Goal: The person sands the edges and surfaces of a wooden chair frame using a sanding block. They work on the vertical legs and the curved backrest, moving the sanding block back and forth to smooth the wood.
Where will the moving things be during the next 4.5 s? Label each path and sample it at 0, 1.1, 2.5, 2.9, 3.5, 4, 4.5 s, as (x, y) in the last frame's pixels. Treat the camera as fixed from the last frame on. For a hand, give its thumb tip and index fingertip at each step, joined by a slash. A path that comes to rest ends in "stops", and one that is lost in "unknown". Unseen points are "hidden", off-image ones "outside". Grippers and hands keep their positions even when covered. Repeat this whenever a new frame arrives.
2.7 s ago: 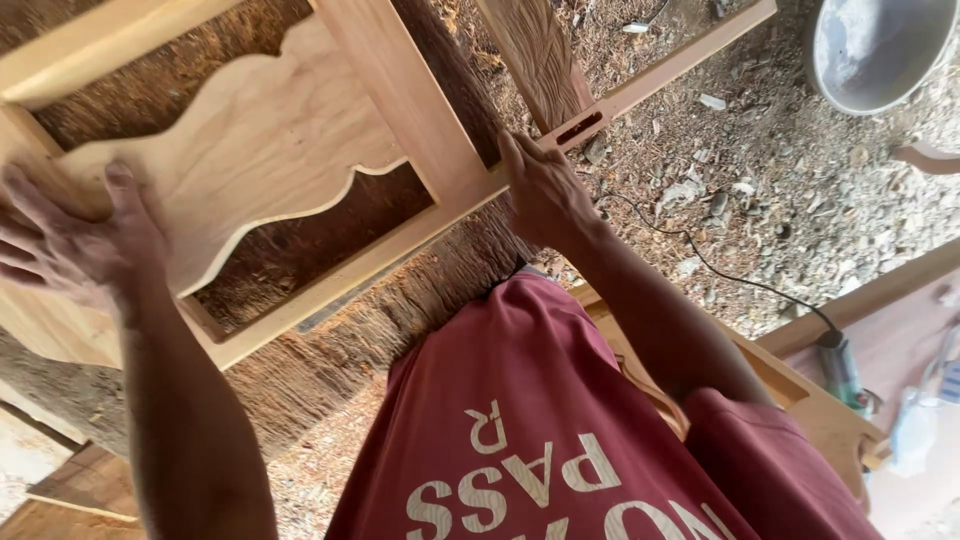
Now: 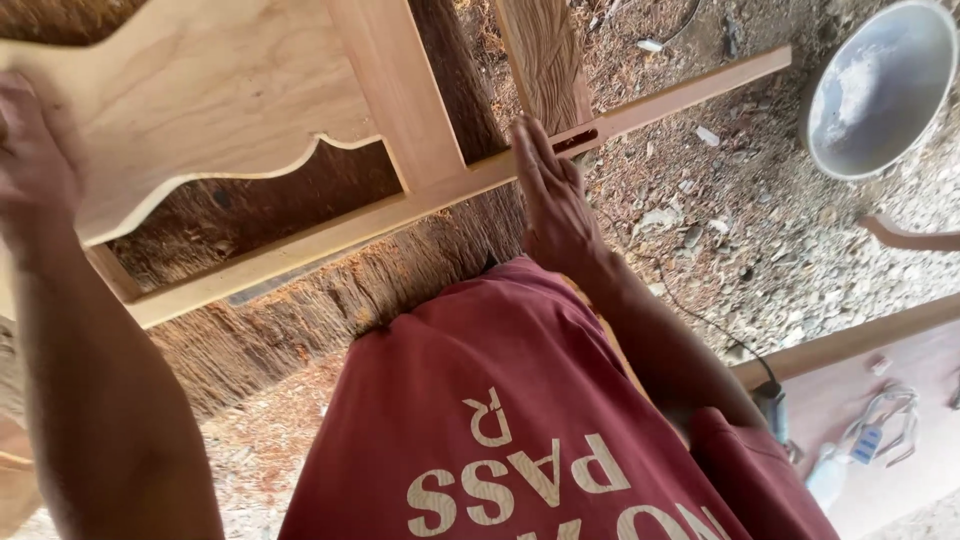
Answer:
small grey-green sanding block: (528, 132) hidden hidden hidden hidden hidden outside
right hand: (531, 207)/(520, 132) (424, 224)/(470, 159) (405, 230)/(453, 164) (397, 227)/(445, 171) (423, 188)/(458, 84) (452, 75)/outside outside

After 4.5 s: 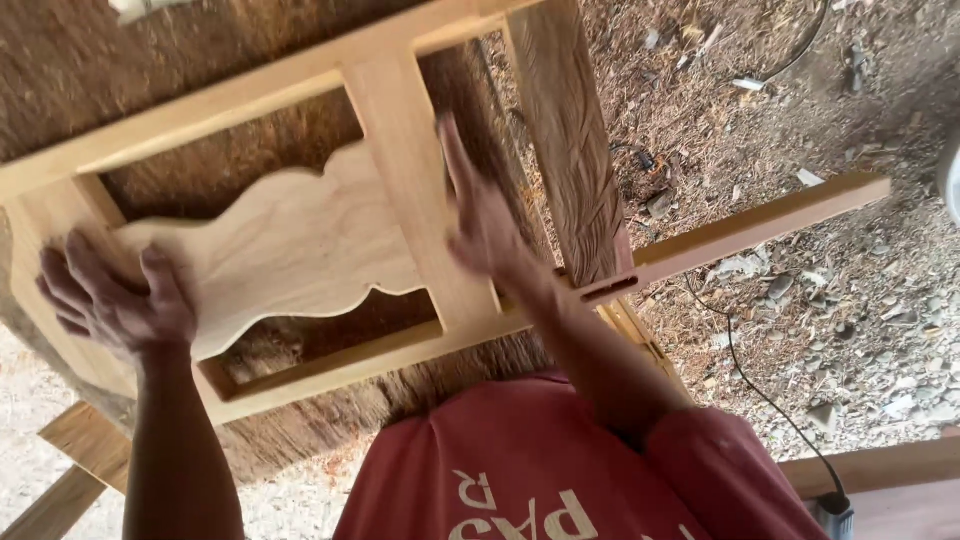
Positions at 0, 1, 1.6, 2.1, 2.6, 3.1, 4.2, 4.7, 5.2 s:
small grey-green sanding block: (446, 143) (475, 171) (447, 74) (423, 60) (421, 70) (449, 139) (433, 97) (447, 132) hidden
left hand: (148, 241)/(68, 228) (153, 234)/(82, 221) (158, 232)/(89, 218) (147, 232)/(75, 220) (132, 240)/(61, 227) (133, 239)/(59, 227) (137, 240)/(65, 229) stops
right hand: (446, 198)/(455, 117) (493, 253)/(478, 153) (443, 185)/(449, 79) (431, 169)/(416, 52) (433, 178)/(413, 64) (459, 192)/(430, 107) (445, 188)/(428, 92) (460, 204)/(436, 118) (479, 297)/(480, 208)

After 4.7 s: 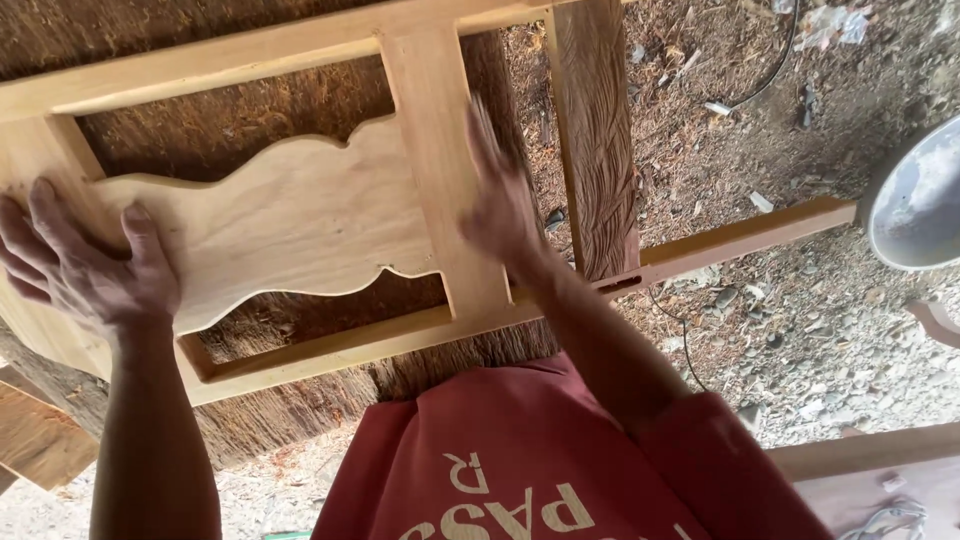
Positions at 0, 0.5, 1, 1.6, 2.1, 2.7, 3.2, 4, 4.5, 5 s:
small grey-green sanding block: (477, 120) hidden hidden hidden hidden hidden hidden hidden (540, 302) hidden
left hand: (127, 205)/(35, 184) (131, 206)/(42, 186) (123, 209)/(59, 213) (113, 215)/(14, 179) (110, 211)/(15, 176) (103, 217)/(11, 180) (102, 217)/(13, 181) (107, 219)/(13, 181) (100, 232)/(7, 187) (103, 222)/(12, 183)
right hand: (476, 195)/(472, 104) (491, 289)/(507, 199) (498, 330)/(513, 243) (493, 348)/(514, 272) (478, 356)/(509, 288) (492, 333)/(511, 279) (495, 340)/(504, 285) (491, 344)/(512, 278) (544, 356)/(523, 294) (509, 306)/(504, 311)

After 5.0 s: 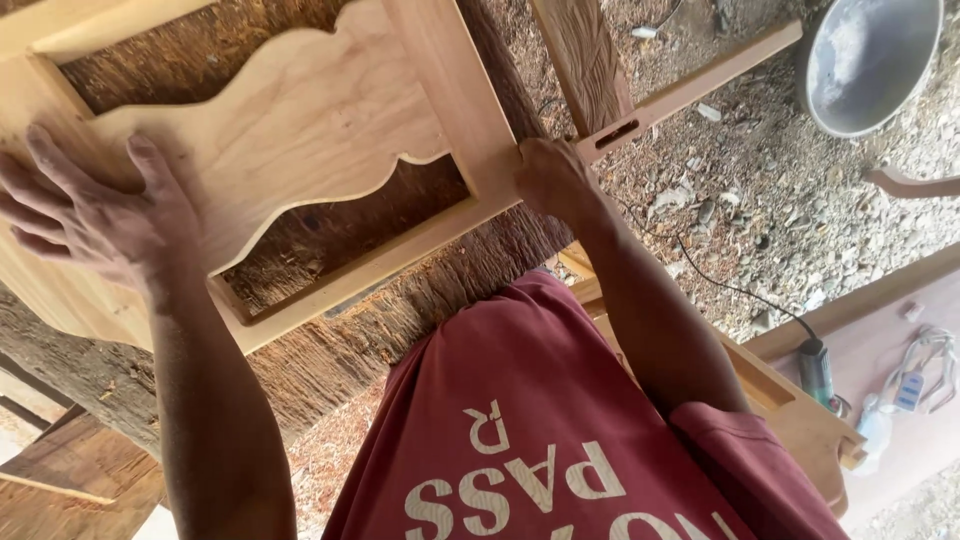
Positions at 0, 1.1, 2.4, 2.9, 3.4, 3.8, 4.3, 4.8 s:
small grey-green sanding block: hidden hidden (648, 212) outside (874, 30) (874, 68) outside outside
left hand: (130, 135)/(25, 131) (125, 132)/(22, 132) (587, 186)/(547, 143) (502, 70)/(468, 13) (635, 157)/(580, 144) (619, 175)/(575, 157) (656, 82)/(620, 101) (661, 92)/(610, 93)
right hand: (533, 177)/(530, 183) (548, 188)/(534, 178) (680, 260)/(637, 210) outside (911, 20)/(890, 7) (926, 66)/(891, 48) outside outside

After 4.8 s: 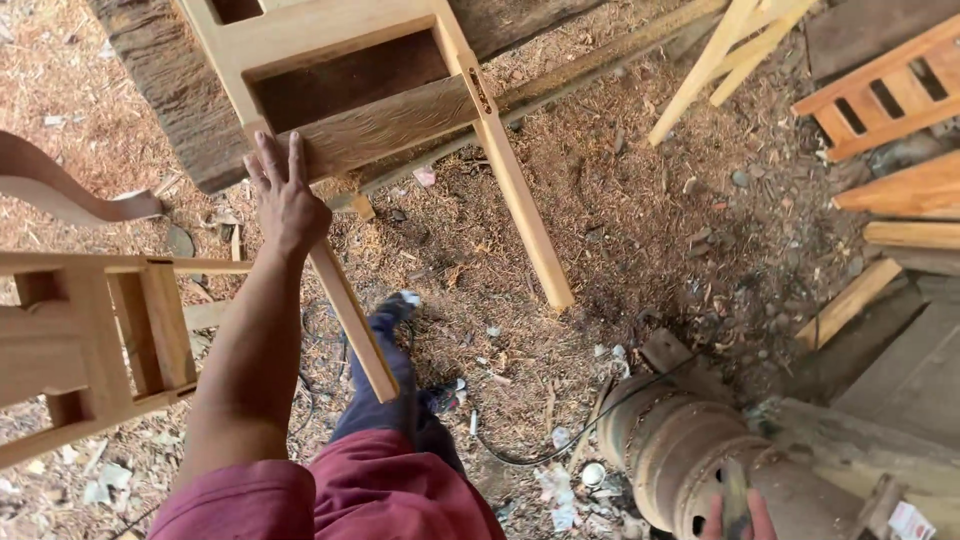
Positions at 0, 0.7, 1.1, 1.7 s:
small grey-green sanding block: (734, 498) (734, 274) (721, 109) outside
left hand: (303, 209)/(291, 131) (499, 24)/(439, 17) (472, 60)/(440, 14) (466, 42)/(431, 11)
right hand: (745, 521)/(754, 498) (761, 274)/(744, 261) (773, 91)/(726, 99) outside

